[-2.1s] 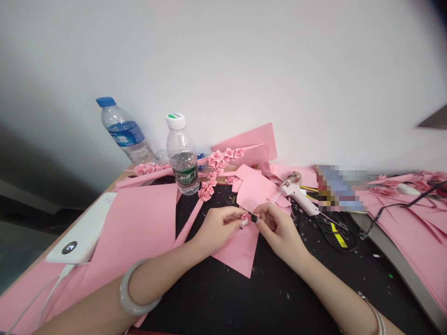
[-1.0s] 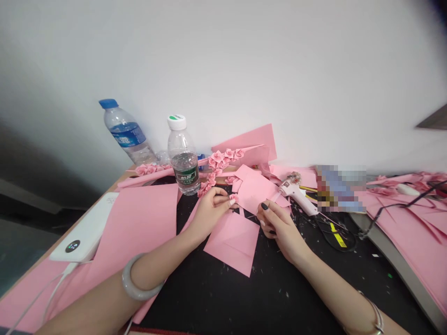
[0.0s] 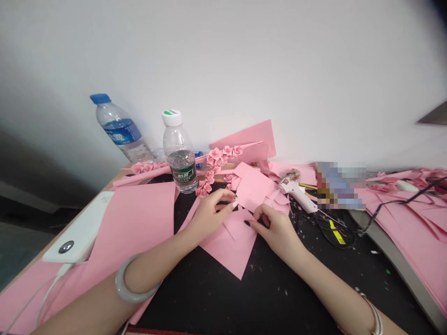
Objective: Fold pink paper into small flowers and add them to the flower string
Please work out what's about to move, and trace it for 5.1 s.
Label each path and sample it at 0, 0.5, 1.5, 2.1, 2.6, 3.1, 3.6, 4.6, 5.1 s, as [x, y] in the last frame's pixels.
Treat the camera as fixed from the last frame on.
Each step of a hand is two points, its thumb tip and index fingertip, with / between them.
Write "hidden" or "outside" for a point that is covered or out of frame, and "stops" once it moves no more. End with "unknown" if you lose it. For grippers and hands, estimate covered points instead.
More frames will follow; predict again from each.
small pink paper square: [236, 224] [248, 213] [241, 210] [235, 208] [245, 210] [239, 220] [244, 225] [257, 210] [253, 226]
left hand: [235, 204]/[238, 197] [243, 211]/[247, 200] [232, 196]/[244, 198] [237, 203]/[244, 201] [240, 205]/[248, 212] [247, 220]/[245, 215] [245, 219]/[244, 217] [238, 208]/[243, 212] [252, 235]/[251, 215]
right hand: [251, 221]/[258, 223] [263, 204]/[263, 202] [262, 218]/[245, 204] [257, 229]/[237, 206] [260, 216]/[256, 214] [250, 223]/[263, 235] [252, 222]/[257, 232] [276, 197]/[282, 216] [266, 206]/[275, 221]

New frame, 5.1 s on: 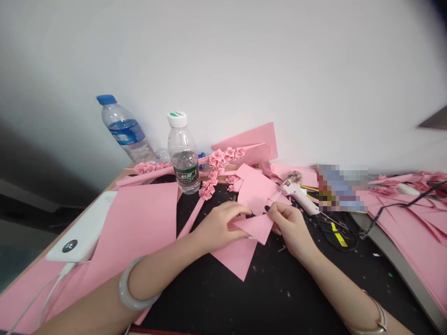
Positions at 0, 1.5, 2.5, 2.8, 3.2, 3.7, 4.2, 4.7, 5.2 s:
small pink paper square: [256, 227] [221, 182] [255, 223] [255, 222] [256, 225] [257, 228] stops
bunch of pink paper offcuts: [256, 188] [249, 175] [261, 168] [260, 165] [282, 134] [292, 170] stops
small pink paper scrap: hidden hidden [242, 183] [242, 183] [242, 183] [242, 183] [244, 182] [287, 155] hidden
left hand: [254, 236]/[253, 216] [225, 189]/[223, 195] [249, 219]/[239, 226] [248, 219]/[240, 225] [249, 222]/[235, 226] [249, 224]/[235, 227] stops
right hand: [268, 207]/[277, 222] [251, 188]/[242, 177] [259, 182]/[266, 165] [263, 182]/[265, 161] [307, 148]/[291, 132] [282, 166]/[286, 152] [248, 184]/[247, 187] [304, 155]/[294, 148] [295, 162]/[296, 152]

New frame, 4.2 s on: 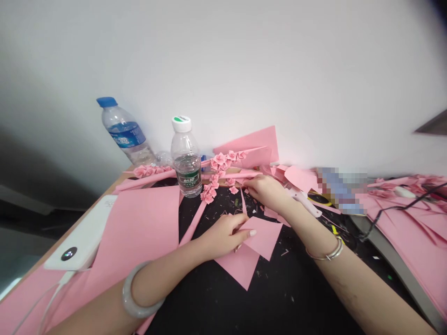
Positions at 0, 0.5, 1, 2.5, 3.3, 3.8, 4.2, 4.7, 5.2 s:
small pink paper square: [262, 236] [263, 236] [263, 236] [267, 245] stops
small pink paper scrap: [246, 185] [289, 159] hidden hidden hidden hidden hidden hidden hidden
small pink paper flower: [232, 182] [232, 182] [232, 182] hidden [235, 194] [231, 201] stops
left hand: [254, 232]/[239, 234] [253, 232]/[238, 234] [254, 232]/[238, 233] [256, 238]/[245, 240] [257, 237]/[249, 242] [256, 237]/[248, 241] stops
right hand: [251, 188]/[249, 190] [306, 159]/[296, 152] [297, 166]/[297, 155] [234, 191]/[223, 190] [244, 193]/[236, 192] [238, 184]/[232, 184] [240, 181]/[234, 183] [250, 178]/[247, 175] [261, 176]/[261, 177]

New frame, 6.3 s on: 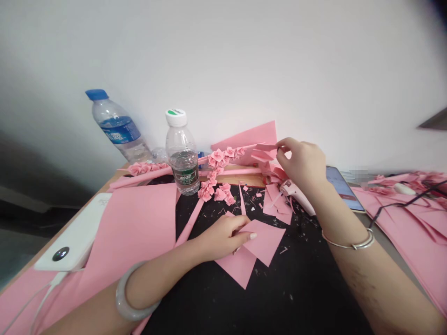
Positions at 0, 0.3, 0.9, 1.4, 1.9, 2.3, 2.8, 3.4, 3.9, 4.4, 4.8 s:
small pink paper square: [264, 240] [263, 238] [252, 219] [252, 218] [248, 215] [250, 217] [249, 214] stops
left hand: [254, 235]/[240, 237] [254, 233]/[238, 236] [248, 218]/[247, 222] [254, 221]/[257, 222] [253, 221]/[259, 216] [255, 224]/[262, 222] [247, 212]/[256, 213] [247, 213]/[256, 212] [250, 220]/[258, 213] [253, 221]/[261, 212] [254, 222]/[262, 214]
right hand: [283, 151]/[279, 147] [261, 163]/[262, 167] [262, 215]/[260, 201] [262, 217]/[251, 211] [264, 223]/[251, 204] [266, 220]/[254, 202] [266, 225]/[250, 211] [265, 229]/[245, 213] [265, 229]/[245, 213] [266, 230]/[244, 214] [266, 233]/[243, 217]

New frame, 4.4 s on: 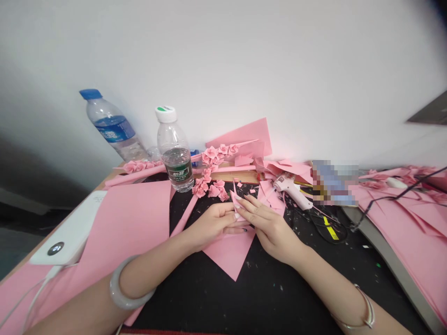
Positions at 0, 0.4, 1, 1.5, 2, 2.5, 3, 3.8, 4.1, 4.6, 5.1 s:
small pink paper square: [237, 207] [237, 208] [250, 224] [248, 224] [242, 212] [248, 222] [249, 231] [247, 216] [246, 213] [243, 210] [244, 215]
left hand: [243, 214]/[253, 207] [244, 215]/[253, 208] [247, 226]/[253, 206] [249, 231]/[255, 223] [244, 218]/[246, 219] [245, 221]/[243, 220] [242, 233]/[243, 234] [243, 219]/[243, 218] [243, 216]/[245, 206] [243, 214]/[245, 209] [241, 216]/[245, 212]
right hand: [257, 224]/[235, 208] [257, 226]/[235, 211] [249, 219]/[263, 227] [248, 219]/[261, 228] [251, 213]/[262, 229] [248, 220]/[258, 226] [250, 221]/[260, 223] [256, 214]/[253, 199] [247, 229]/[244, 196] [256, 211]/[247, 215] [251, 217]/[249, 212]

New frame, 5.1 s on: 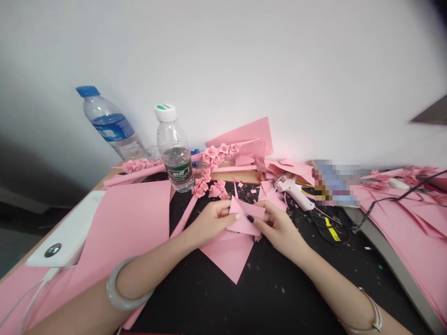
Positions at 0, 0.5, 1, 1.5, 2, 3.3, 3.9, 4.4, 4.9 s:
small pink paper square: [245, 216] [248, 214] [246, 218] [245, 226] [255, 219] [246, 220] stops
left hand: [242, 217]/[246, 213] [240, 215]/[248, 206] [242, 220]/[244, 208] [241, 217]/[238, 222] [243, 221]/[245, 207] [236, 215]/[240, 210] stops
right hand: [252, 218]/[250, 213] [259, 213]/[250, 204] [250, 221]/[249, 209] [253, 217]/[258, 226] [267, 203]/[275, 216] [260, 218]/[250, 211] [251, 220]/[247, 209] stops

